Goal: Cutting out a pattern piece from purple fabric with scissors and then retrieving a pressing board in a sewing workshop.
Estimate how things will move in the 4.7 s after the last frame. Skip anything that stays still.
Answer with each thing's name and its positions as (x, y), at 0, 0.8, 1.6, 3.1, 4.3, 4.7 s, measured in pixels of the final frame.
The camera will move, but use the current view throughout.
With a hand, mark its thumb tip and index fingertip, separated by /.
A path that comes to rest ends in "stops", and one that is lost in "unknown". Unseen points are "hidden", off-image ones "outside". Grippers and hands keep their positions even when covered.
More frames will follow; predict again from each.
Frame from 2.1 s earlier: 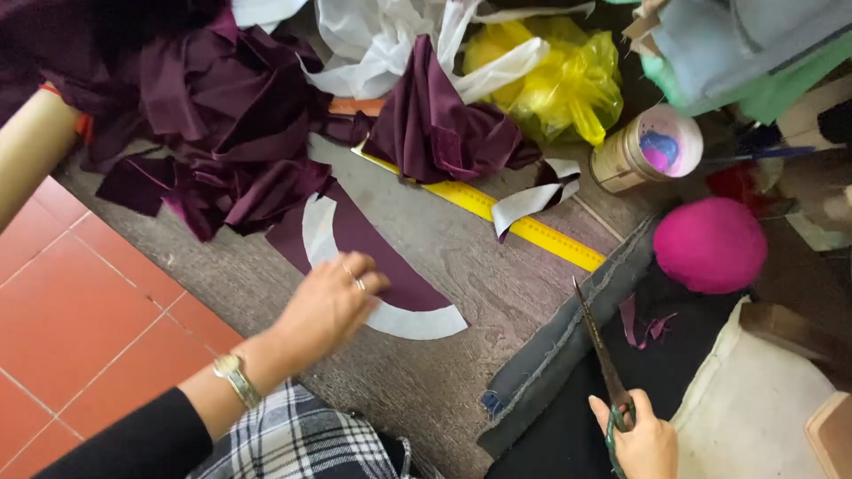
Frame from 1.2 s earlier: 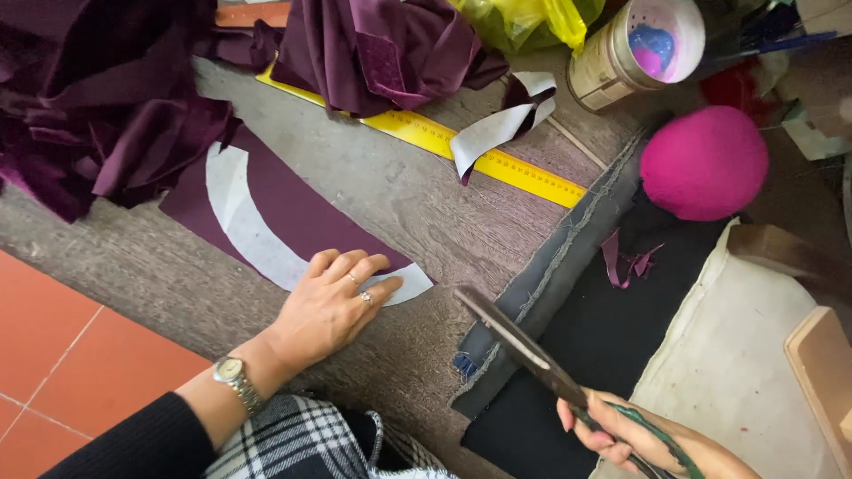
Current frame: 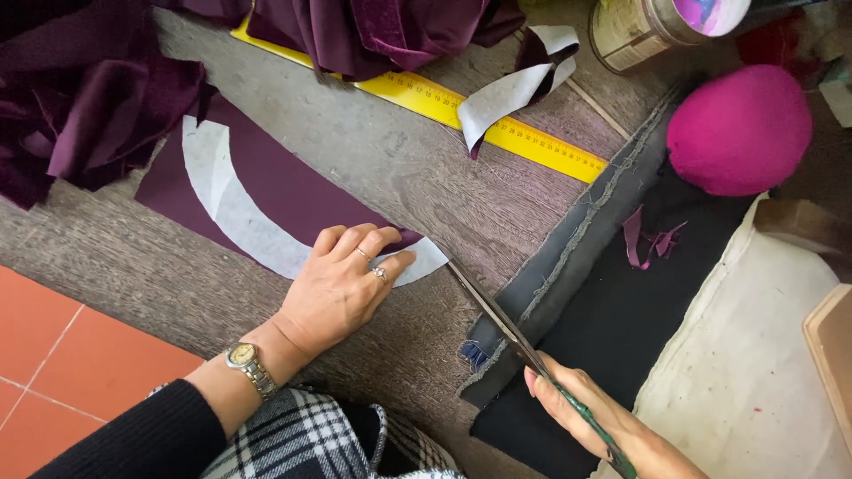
large scissors with green handles: (532, 359) (538, 355) (588, 331) (565, 320) (575, 315) (600, 303)
purple fabric piece with curved white pattern: (264, 213) (262, 210) (267, 203) (323, 243) (326, 259) (328, 268)
left hand: (397, 270)/(412, 253) (397, 269)/(412, 252) (460, 242)/(450, 233) (409, 335)/(417, 311) (364, 307)/(337, 241) (362, 314)/(320, 258)
right hand: (530, 376)/(525, 394) (530, 369)/(553, 395) (567, 351)/(600, 350) (541, 337)/(588, 346) (562, 343)/(585, 330) (599, 328)/(625, 323)

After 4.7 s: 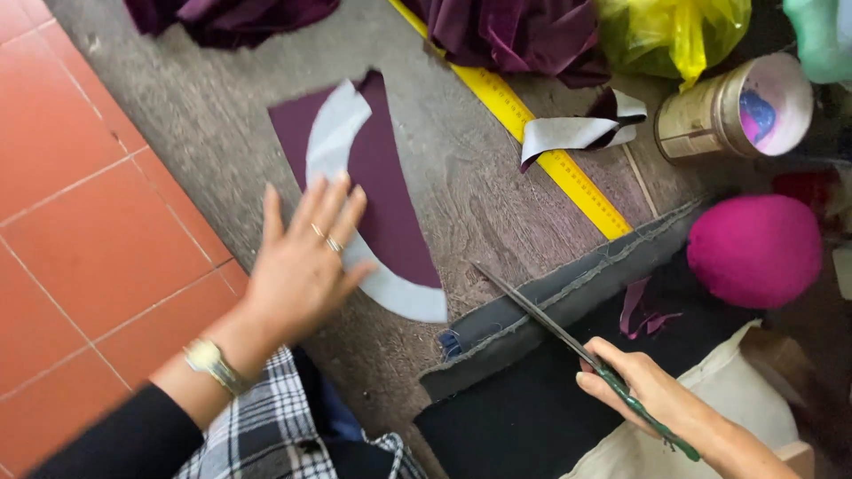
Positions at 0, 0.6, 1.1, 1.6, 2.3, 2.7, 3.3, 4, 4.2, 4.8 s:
large scissors with green handles: (586, 355) (561, 325) (561, 317) (568, 314) (565, 319) (558, 319) (553, 320) (539, 325) (533, 327) (534, 332)
purple fabric piece with curved white pattern: (365, 206) (343, 197) (343, 198) (345, 200) (345, 200) (344, 201) stops
left hand: (374, 263)/(362, 195) (387, 291)/(370, 270) (393, 311)/(393, 300) (396, 309)/(394, 302) (395, 309)/(393, 304) (397, 307)/(392, 302) (394, 308)/(391, 305) stops
right hand: (577, 378)/(602, 383) (593, 344)/(575, 365) (574, 344)/(581, 350) (576, 343)/(594, 343) (572, 346)/(587, 353) (572, 345)/(549, 317) (552, 347)/(580, 346) (548, 353)/(544, 348) (534, 355)/(552, 362) (551, 369)/(529, 324)

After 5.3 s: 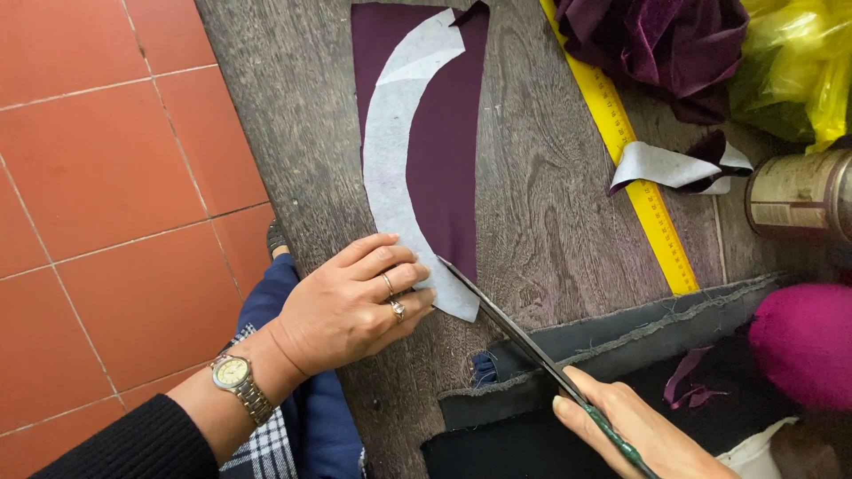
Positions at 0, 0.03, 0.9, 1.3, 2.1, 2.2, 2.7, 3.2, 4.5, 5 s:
large scissors with green handles: (552, 371) (552, 371) (534, 379) (534, 384) (505, 369) (503, 370) (502, 374) (492, 367) (481, 367) (463, 354)
purple fabric piece with curved white pattern: (407, 165) (407, 165) (407, 159) (407, 158) (401, 144) stops
left hand: (430, 307)/(431, 300) (430, 307)/(431, 300) (429, 296)/(429, 291) (427, 297)/(426, 292) (424, 283)/(416, 280) (425, 282)/(416, 279) (422, 285)/(414, 283) (396, 212)/(385, 140) (402, 228)/(396, 132) (401, 227)/(393, 129)
right hand: (551, 402)/(524, 383) (556, 408)/(534, 376) (542, 426)/(531, 372) (538, 422)/(519, 382) (506, 410)/(505, 362) (504, 408)/(505, 363) (502, 410)/(496, 365) (492, 408)/(491, 360) (472, 390)/(445, 365) (449, 373)/(421, 368)

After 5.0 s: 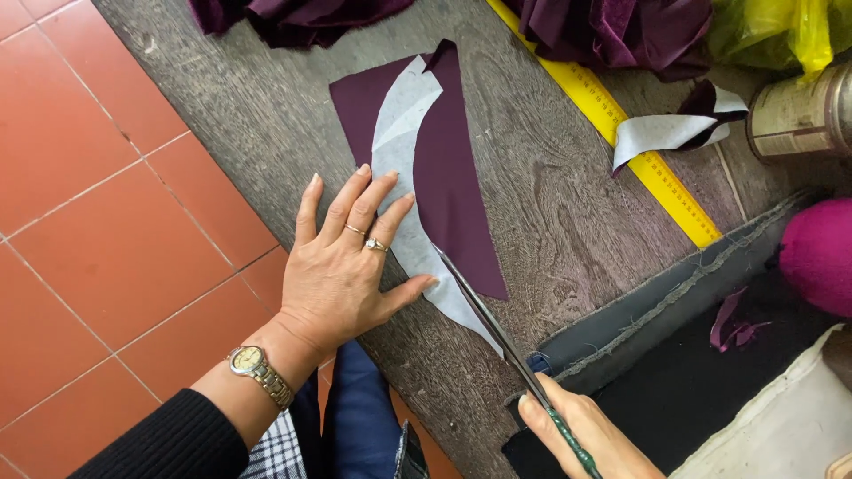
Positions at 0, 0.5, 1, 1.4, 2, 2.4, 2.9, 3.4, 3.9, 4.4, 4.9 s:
large scissors with green handles: (523, 370) (522, 374) (505, 364) (500, 362) (488, 348) (479, 354) (471, 355) (458, 351) (452, 346) (442, 333) (438, 337)
purple fabric piece with curved white pattern: (418, 202) (417, 202) (416, 202) (415, 202) (413, 197) (410, 196) (410, 195) (406, 192) stops
left hand: (439, 277)/(408, 195) (439, 276)/(408, 196) (441, 277)/(407, 195) (438, 275)/(406, 194) (403, 228)/(403, 180) (402, 225)/(400, 178) (401, 224)/(399, 177) (399, 219)/(395, 173) (399, 216)/(396, 172) stops
right hand: (518, 393)/(489, 389) (518, 399)/(491, 357) (508, 406)/(506, 367) (491, 385)/(465, 390) (474, 386)/(445, 346) (477, 389)/(464, 350) (459, 366)/(445, 348) (461, 392)/(466, 360) (446, 385)/(456, 363) (437, 404)/(431, 353) (429, 370)/(444, 353)

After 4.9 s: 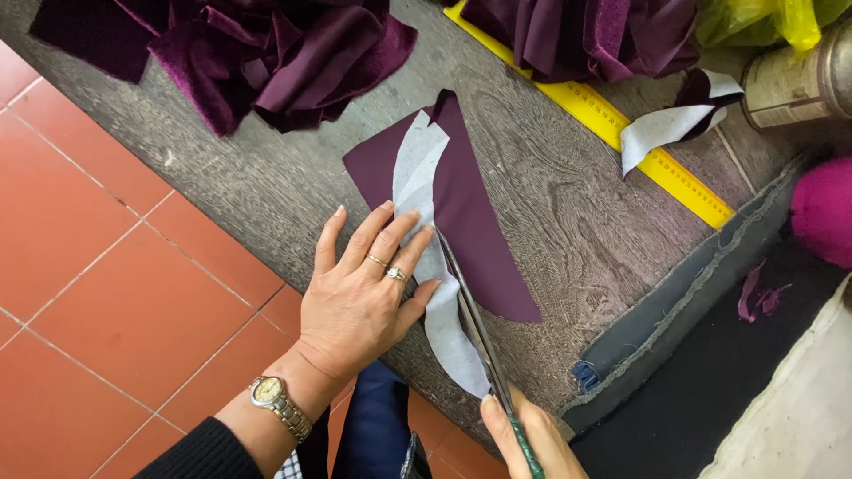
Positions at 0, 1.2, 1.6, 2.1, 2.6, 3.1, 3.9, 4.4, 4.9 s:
large scissors with green handles: (493, 371) (662, 338) (716, 306) (700, 328) (698, 316) (687, 332) (639, 344) (633, 346) (632, 351)
purple fabric piece with curved white pattern: (434, 239) (466, 270) (497, 276) (508, 280) (480, 270) (486, 269) (496, 274) stops
left hand: (443, 273)/(428, 229) (486, 370)/(494, 325) (627, 430)/(610, 383) (499, 283)/(506, 263) (604, 324)/(600, 320) (520, 360)/(514, 348) (490, 316)/(498, 285) stops
right hand: (493, 408)/(500, 384) (660, 368)/(702, 370) (710, 340)/(751, 335) (704, 361)/(739, 355) (703, 349)/(728, 348) (701, 359)/(702, 370) (652, 377)/(648, 382) (658, 385)/(636, 343) (657, 395)/(630, 344)

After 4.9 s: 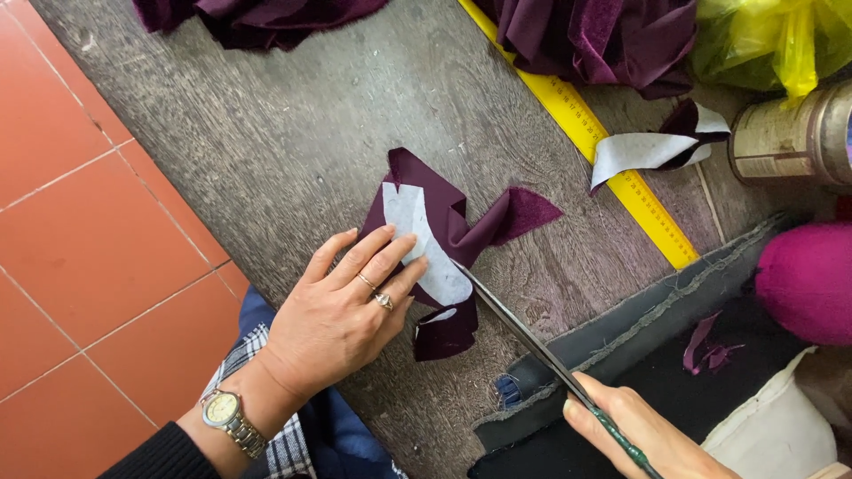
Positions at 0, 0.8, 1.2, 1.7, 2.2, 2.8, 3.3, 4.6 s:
large scissors with green handles: (560, 373) (550, 370) (542, 367) (544, 369) (523, 358) (516, 369) (499, 363) (467, 370)
purple fabric piece with curved white pattern: (437, 259) (438, 259) (437, 259) (438, 258) (438, 259) (435, 258) (427, 254) (420, 248)
left hand: (412, 295)/(426, 262) (411, 293)/(427, 260) (411, 292)/(427, 258) (411, 290)/(428, 256) (412, 289)/(429, 255) (385, 265)/(422, 234) (390, 255)/(413, 224) (392, 247)/(410, 218)
right hand: (575, 424)/(560, 365) (549, 406)/(547, 425) (540, 398)/(534, 416) (541, 397)/(515, 401) (520, 385)/(503, 407) (513, 399)/(499, 424) (497, 389)/(478, 373) (455, 392)/(454, 411)

